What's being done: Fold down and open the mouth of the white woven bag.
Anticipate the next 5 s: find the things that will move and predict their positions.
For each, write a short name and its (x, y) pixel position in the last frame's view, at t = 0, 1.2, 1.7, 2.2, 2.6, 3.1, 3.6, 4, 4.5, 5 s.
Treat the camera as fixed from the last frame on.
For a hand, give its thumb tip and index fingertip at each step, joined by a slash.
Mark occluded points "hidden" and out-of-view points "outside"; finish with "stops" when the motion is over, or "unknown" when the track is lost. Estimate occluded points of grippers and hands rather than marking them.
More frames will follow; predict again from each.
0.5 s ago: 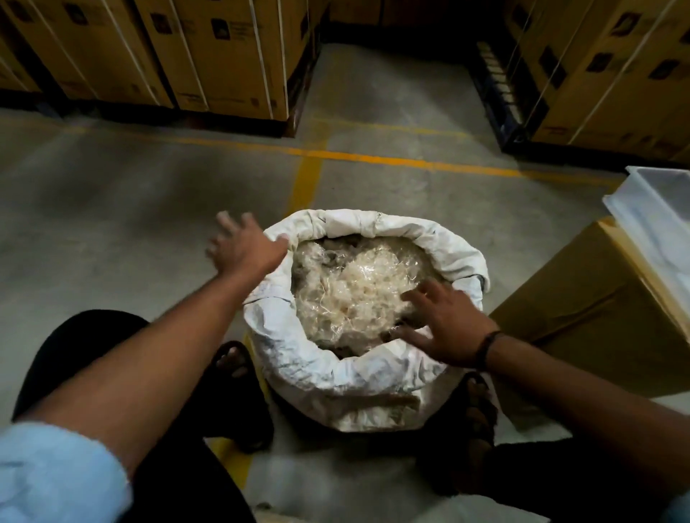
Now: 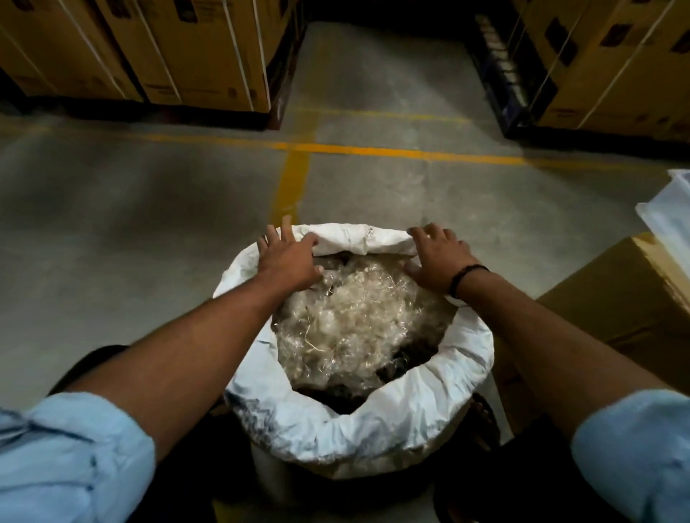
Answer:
white woven bag: (356, 345) (353, 327) (350, 340) (360, 350) (360, 354) (356, 356) (356, 355) (355, 361) (353, 363) (351, 365)
left hand: (324, 269)/(315, 240) (358, 247)/(354, 223) (380, 357)/(384, 343) (393, 397)/(397, 362) (414, 413)/(395, 369) (390, 414)/(405, 403) (358, 432)/(371, 409) (406, 481)/(371, 401) (349, 450)/(373, 444) (361, 411)/(345, 387)
right hand: (401, 262)/(410, 231) (416, 258)/(413, 232) (419, 407)/(392, 357) (425, 373)/(403, 338) (430, 366)/(416, 345) (414, 452)/(402, 395) (418, 445)/(402, 391) (423, 427)/(429, 416) (401, 495)/(387, 420) (389, 487)/(389, 422)

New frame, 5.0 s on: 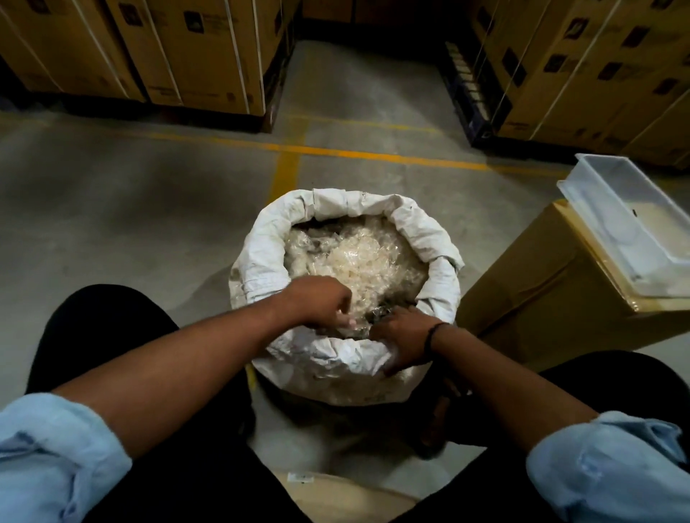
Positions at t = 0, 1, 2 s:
left hand: (356, 322)/(343, 310) (295, 235)/(273, 195) (340, 246)/(325, 226)
right hand: (378, 376)/(377, 341) (418, 248)/(427, 221) (369, 280)/(368, 243)

